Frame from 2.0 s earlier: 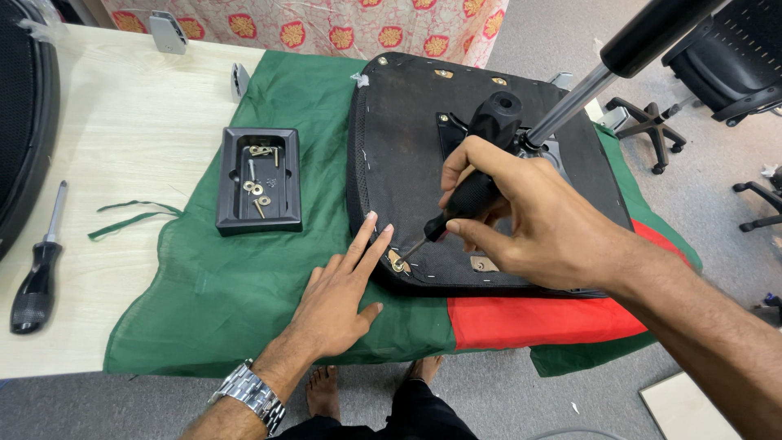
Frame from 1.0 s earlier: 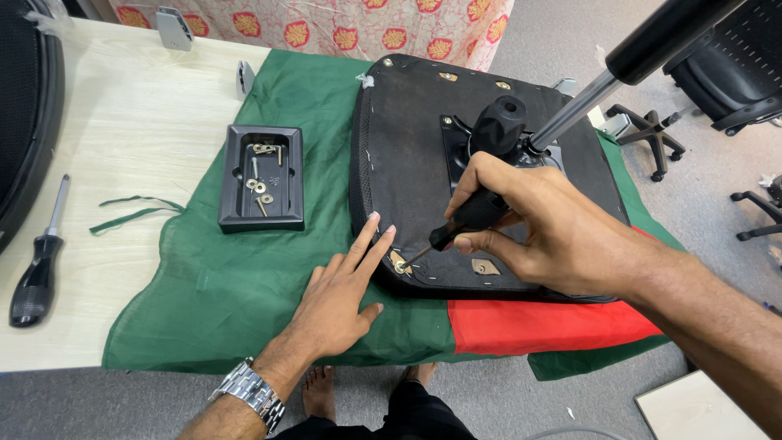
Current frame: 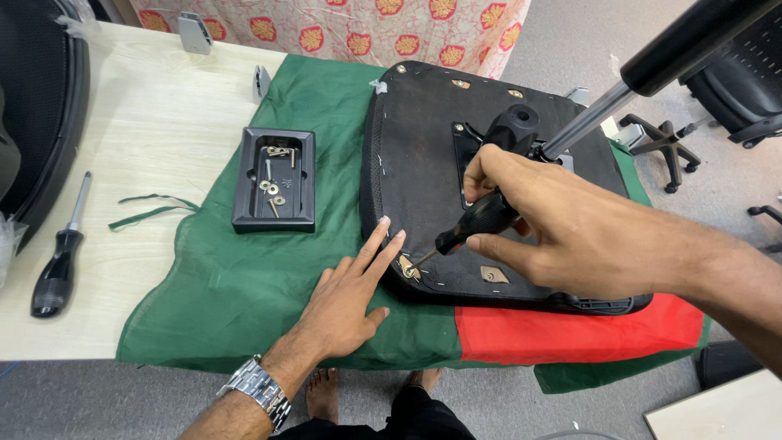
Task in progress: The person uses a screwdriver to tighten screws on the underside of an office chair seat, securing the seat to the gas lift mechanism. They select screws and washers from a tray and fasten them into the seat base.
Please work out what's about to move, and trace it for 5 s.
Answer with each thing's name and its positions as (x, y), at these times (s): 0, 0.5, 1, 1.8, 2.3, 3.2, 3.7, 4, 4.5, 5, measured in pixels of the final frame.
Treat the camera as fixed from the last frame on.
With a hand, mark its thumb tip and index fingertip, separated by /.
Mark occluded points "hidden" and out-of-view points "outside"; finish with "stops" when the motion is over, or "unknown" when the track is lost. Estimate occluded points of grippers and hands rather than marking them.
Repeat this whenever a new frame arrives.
black-handled screwdriver: (479, 219) (469, 211) (480, 210) (493, 237) (497, 243) (500, 229) (499, 225) (501, 215) (496, 210) (489, 215)
left hand: (380, 317)/(402, 232) (385, 319)/(401, 233) (381, 318)/(401, 232) (454, 269)/(443, 260) (446, 264)/(452, 260) (455, 266)/(435, 273) (451, 268)/(438, 262) (447, 266)/(438, 262) stops
right hand: (449, 249)/(454, 191) (458, 211)/(479, 191) (468, 211)/(510, 216) (489, 189)/(541, 255) (529, 259)/(480, 222) (501, 261)/(502, 212) (490, 255)/(505, 202) (501, 239)/(496, 185) (500, 235)/(484, 174) (490, 227)/(548, 218)

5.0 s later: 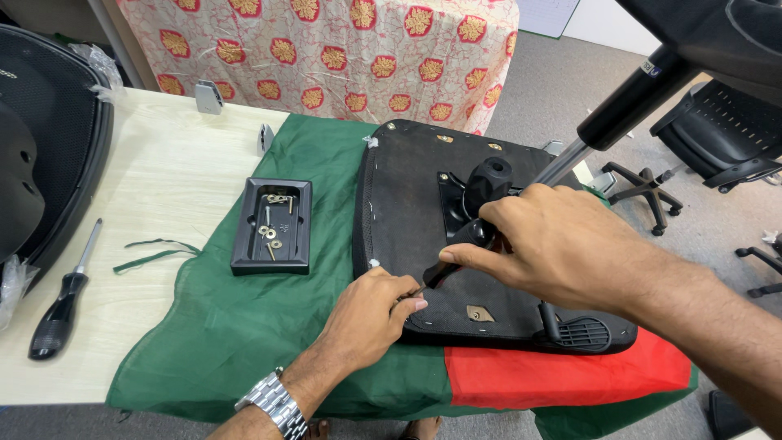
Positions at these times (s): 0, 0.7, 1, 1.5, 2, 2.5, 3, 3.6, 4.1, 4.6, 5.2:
black-handled screwdriver: (459, 248) (463, 259) (481, 269) (472, 266) (461, 265) (459, 265) (451, 264) (447, 259) (448, 259) (447, 247) (445, 250)
left hand: (423, 299)/(417, 295) (409, 336)/(402, 272) (402, 324)/(397, 274) (397, 325)/(395, 271) stops
right hand: (459, 259)/(513, 250) (445, 285)/(457, 248) (467, 284)/(470, 252) (460, 286)/(468, 250) (447, 286)/(453, 249) (444, 287)/(456, 250) (436, 286)/(447, 255) (435, 256)/(435, 241) (435, 268)/(481, 267) (446, 271)/(437, 235) (428, 269)/(422, 230)

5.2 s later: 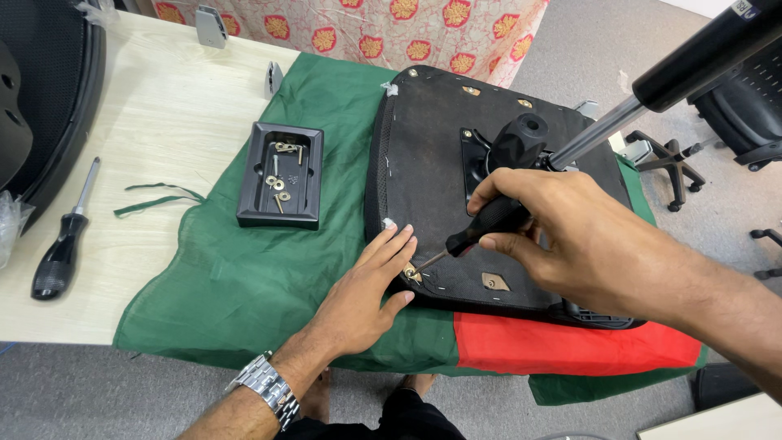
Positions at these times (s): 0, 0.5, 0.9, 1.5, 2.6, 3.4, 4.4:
black-handled screwdriver: (486, 224) (484, 227) (482, 241) (493, 245) (495, 219) (490, 228) (473, 233)
right hand: (467, 243)/(460, 199) (461, 253)/(457, 195) (474, 273)/(458, 246) (487, 277)/(484, 247) (491, 246)/(520, 203) (487, 254)/(492, 208) (474, 261)/(468, 217)

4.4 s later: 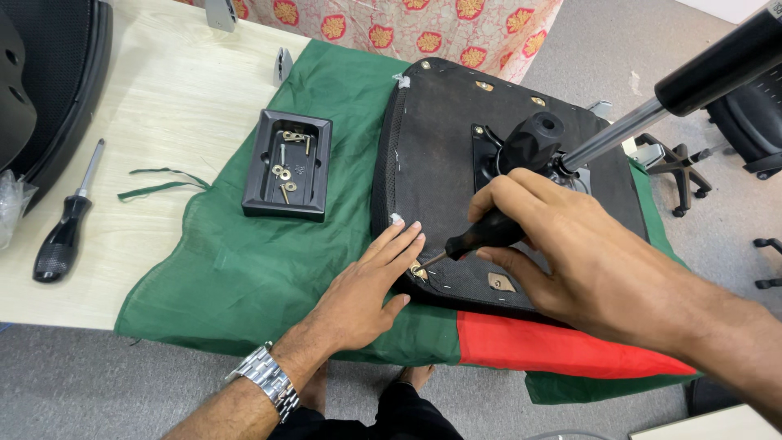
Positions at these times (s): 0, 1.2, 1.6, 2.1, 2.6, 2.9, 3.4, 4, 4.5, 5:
black-handled screwdriver: (485, 233) (487, 255) (490, 239) (502, 240) (498, 249) (497, 239) (495, 232) (496, 229) (499, 226) (490, 223)
right hand: (485, 262)/(480, 218) (483, 287)/(484, 254) (483, 264)/(477, 237) (498, 265)/(502, 233) (477, 278)/(480, 252) (496, 263)/(500, 233) (485, 260)/(488, 224) (501, 255)/(502, 222) (488, 259)/(487, 218) (489, 256)/(475, 218)

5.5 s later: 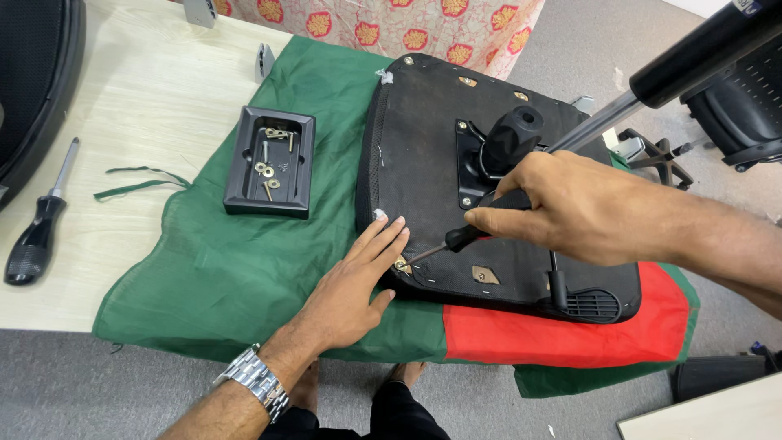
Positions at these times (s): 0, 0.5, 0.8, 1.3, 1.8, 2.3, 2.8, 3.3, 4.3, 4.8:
black-handled screwdriver: (484, 220) (484, 220) (477, 237) (493, 226) (488, 218) (472, 222) (474, 222) (484, 221) (492, 225) (458, 232)
right hand: (478, 223)/(512, 216) (468, 244)/(478, 218) (462, 261)/(474, 237) (493, 251)/(492, 229) (483, 241)/(471, 215) (468, 246)/(474, 222) (461, 237)/(480, 208) (496, 248)/(482, 207) (483, 252)/(485, 213) (483, 255)/(471, 216)

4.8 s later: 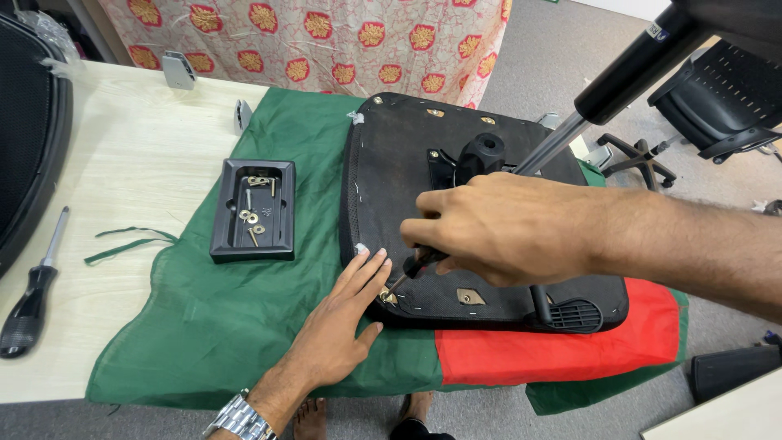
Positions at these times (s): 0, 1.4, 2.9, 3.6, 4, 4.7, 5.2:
black-handled screwdriver: (425, 258) (436, 246) (435, 234) (459, 245) (453, 244) (452, 250) (445, 246)
right hand: (451, 278)/(436, 241) (436, 270)/(429, 241) (392, 234)/(397, 181) (477, 164)/(485, 234) (453, 191)/(482, 253) (471, 226)/(484, 251) (423, 190)/(444, 240)

